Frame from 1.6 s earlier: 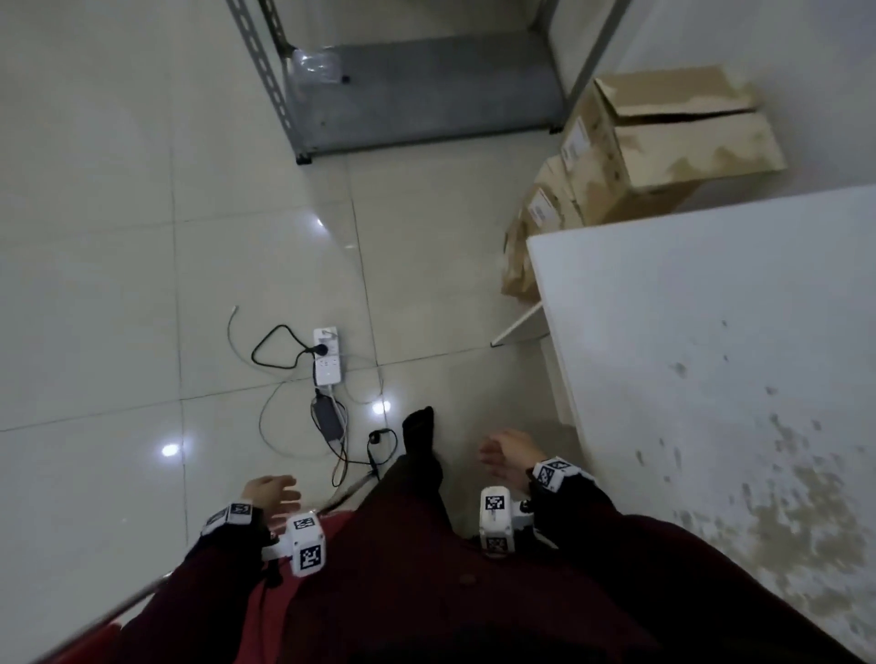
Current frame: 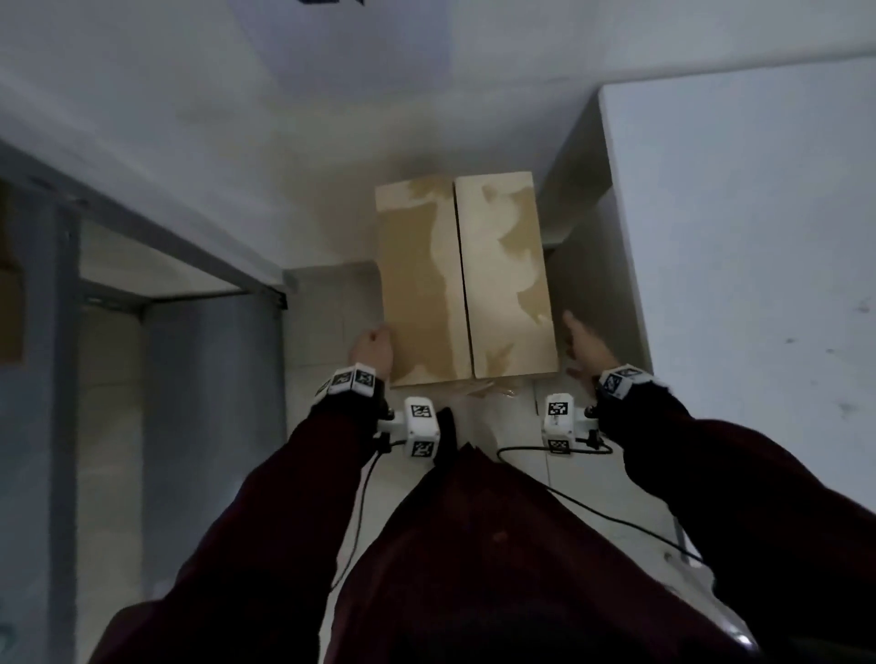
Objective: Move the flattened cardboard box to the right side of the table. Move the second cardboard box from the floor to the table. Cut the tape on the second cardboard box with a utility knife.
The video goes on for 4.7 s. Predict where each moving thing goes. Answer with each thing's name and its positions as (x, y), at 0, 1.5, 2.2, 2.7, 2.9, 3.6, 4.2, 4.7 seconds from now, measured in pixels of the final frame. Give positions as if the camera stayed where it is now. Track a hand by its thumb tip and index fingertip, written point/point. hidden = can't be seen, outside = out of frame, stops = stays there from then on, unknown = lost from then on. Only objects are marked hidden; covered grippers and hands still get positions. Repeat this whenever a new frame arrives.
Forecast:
cardboard box with white label: (465, 278) outside outside outside outside outside outside outside
left hand: (383, 327)/(387, 339) outside outside outside outside outside outside outside
right hand: (559, 306)/(563, 324) outside outside outside outside outside outside outside

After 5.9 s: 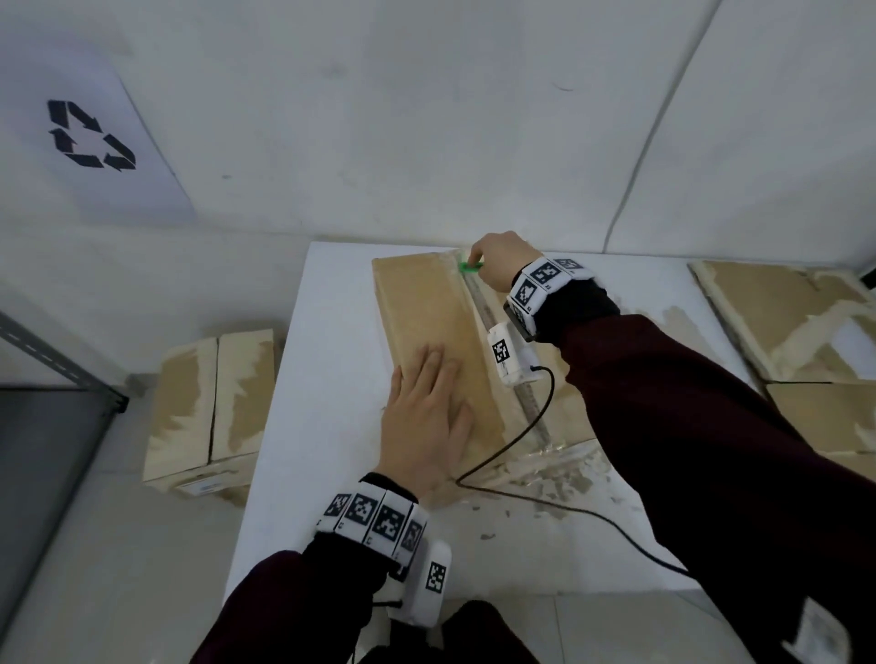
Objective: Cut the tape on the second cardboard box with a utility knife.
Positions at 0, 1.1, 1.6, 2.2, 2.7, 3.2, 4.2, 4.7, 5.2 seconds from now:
cardboard box with white label: (465, 370) (498, 375) (506, 376) (483, 367) (480, 362) (500, 368) stops
green utility knife: (471, 267) (569, 462) (591, 511) (529, 331) (498, 315) (581, 466) (582, 490) (614, 490) (598, 492)
left hand: (470, 398)/(458, 354) (466, 390)/(462, 359) (518, 435)/(521, 419) (476, 388)/(461, 354) (474, 386)/(460, 355) (484, 391)/(485, 372) (553, 401)/(532, 413) (550, 395)/(525, 408) (560, 396)/(540, 418)
right hand: (493, 262)/(478, 263) (598, 475)/(564, 458) (601, 500)/(562, 477) (542, 329)/(519, 309) (510, 307)/(490, 308) (587, 464)/(557, 437) (586, 498)/(566, 465) (617, 498)/(600, 464) (603, 504)/(591, 463)

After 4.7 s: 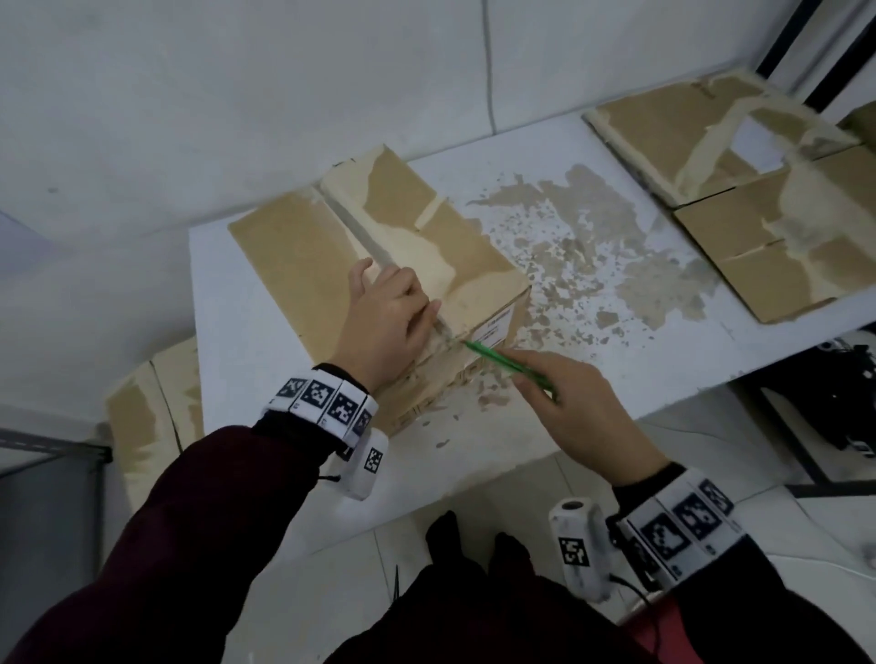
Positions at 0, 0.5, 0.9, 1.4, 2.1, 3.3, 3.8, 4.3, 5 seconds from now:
cardboard box with white label: (381, 278) (383, 282) (384, 282) (389, 284) (420, 287) (443, 325) (451, 313) (434, 318) (429, 317)
green utility knife: (506, 363) (492, 372) (486, 364) (552, 312) (552, 168) (603, 299) (595, 300) (614, 284) (594, 278)
left hand: (433, 296)/(421, 318) (445, 294)/(436, 322) (451, 297)/(445, 319) (440, 304)/(431, 323) (470, 318)/(392, 305) (526, 313)/(500, 315) (516, 298)/(498, 301) (511, 298)/(502, 310) (517, 316)/(495, 294)
right hand: (514, 368)/(495, 343) (503, 378)/(485, 346) (503, 372)/(485, 342) (567, 321)/(549, 336) (552, 190)/(540, 210) (600, 303)/(566, 290) (589, 306)/(559, 309) (602, 292)/(573, 284) (590, 289)/(566, 278)

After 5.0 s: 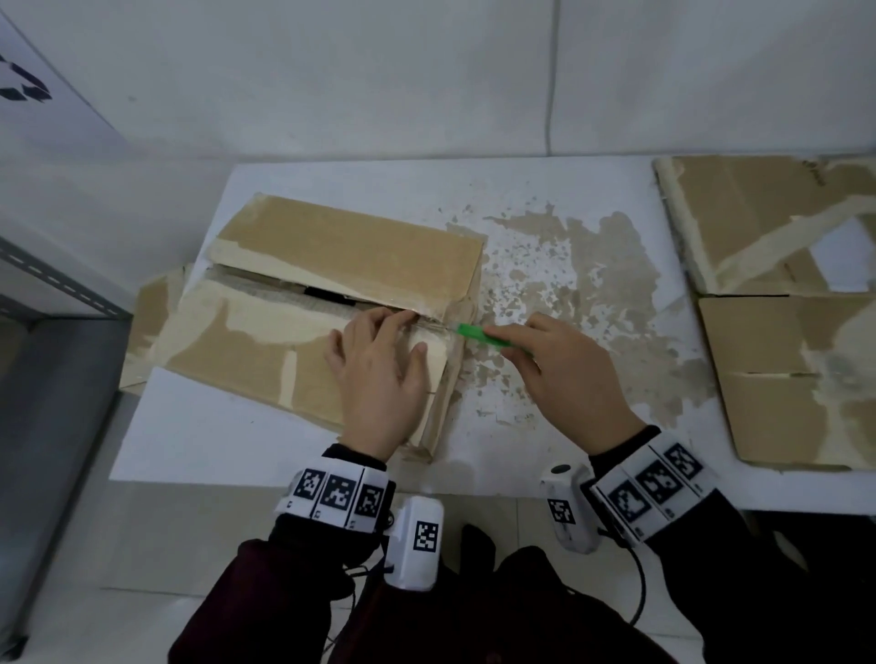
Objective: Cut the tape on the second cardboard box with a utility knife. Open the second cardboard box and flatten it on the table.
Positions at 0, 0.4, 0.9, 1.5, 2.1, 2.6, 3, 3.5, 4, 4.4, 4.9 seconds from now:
cardboard box with white label: (328, 315) (327, 304) (324, 314) (382, 296) (352, 322) (366, 296) (332, 320) (375, 303) (383, 306) (446, 233) (352, 242)
green utility knife: (483, 337) (501, 290) (625, 375) (644, 389) stops
left hand: (420, 346)/(414, 316) (422, 346)/(413, 288) (459, 350)/(418, 323) (457, 379)/(441, 341) (251, 412)/(234, 409) (300, 381)/(273, 354) (299, 439)/(271, 363) (395, 315)/(369, 316) (336, 194)/(310, 159) (332, 149)/(346, 141) (244, 193)/(254, 155)
right hand: (504, 347)/(486, 326) (523, 302)/(508, 285) (619, 399)/(630, 394) (456, 323)/(444, 285) (520, 291)/(522, 296) (393, 293)/(394, 276) (466, 373)/(479, 399) (459, 329)/(531, 329) (485, 344)/(508, 341) (534, 287)/(583, 240) (434, 344)/(450, 281)

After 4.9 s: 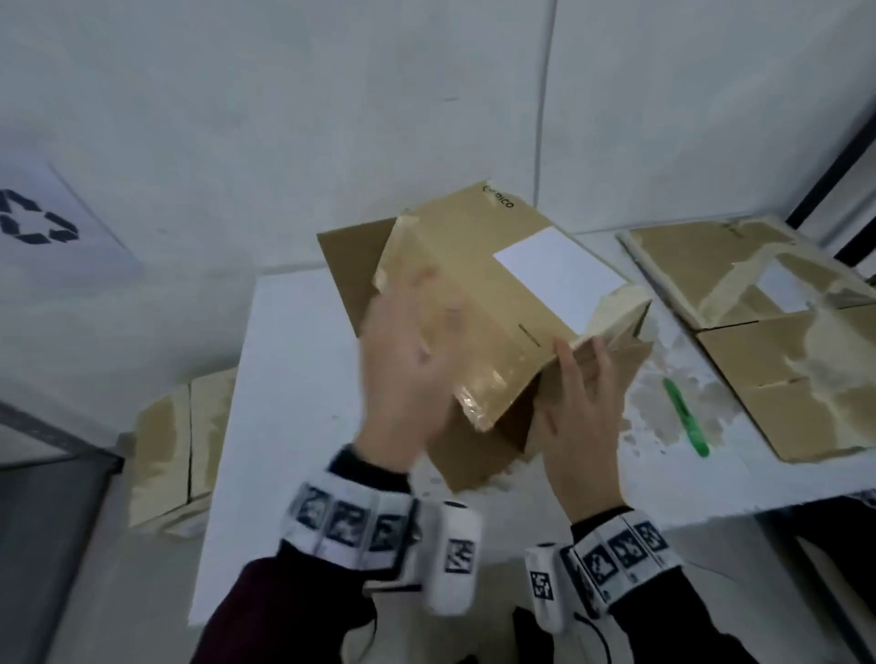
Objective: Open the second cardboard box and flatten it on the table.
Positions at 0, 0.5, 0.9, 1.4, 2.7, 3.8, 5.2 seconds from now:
cardboard box with white label: (493, 322) (477, 313) (454, 333) (418, 334) (413, 342) (446, 401) (690, 351)
left hand: (453, 292)/(437, 264) (551, 389)/(550, 330) (488, 378)/(522, 321) (717, 297)/(665, 237) (539, 281)/(540, 218) (435, 370)/(413, 358) (659, 286)/(623, 282)
right hand: (546, 399)/(556, 343) (719, 353)/(689, 355) (621, 304)/(615, 309) (593, 314)/(577, 272) (599, 332)/(620, 344) (552, 381)/(556, 354) outside

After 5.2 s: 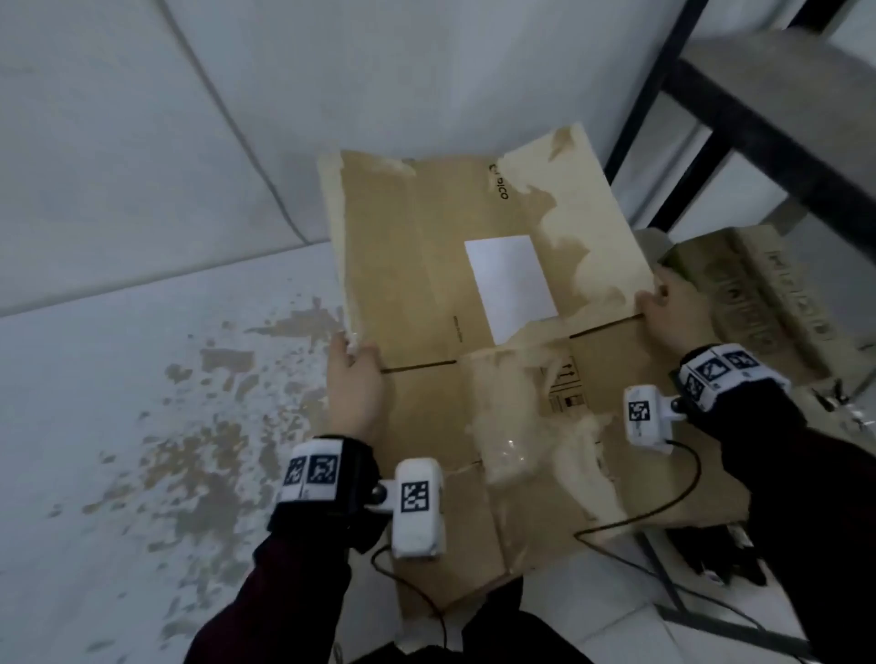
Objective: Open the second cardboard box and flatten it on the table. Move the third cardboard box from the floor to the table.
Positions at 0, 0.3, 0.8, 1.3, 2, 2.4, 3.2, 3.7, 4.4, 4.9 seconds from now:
cardboard box with white label: (506, 349) (541, 343) (542, 344) (542, 317) (542, 317) hidden hidden hidden hidden hidden
left hand: (368, 337)/(345, 325) (457, 329)/(465, 322) (481, 350)/(450, 331) (413, 505)/(424, 510) outside outside outside outside outside outside
right hand: (642, 292)/(639, 277) (670, 322)/(672, 310) (644, 402)/(657, 369) (536, 432)/(529, 437) outside outside outside outside outside outside

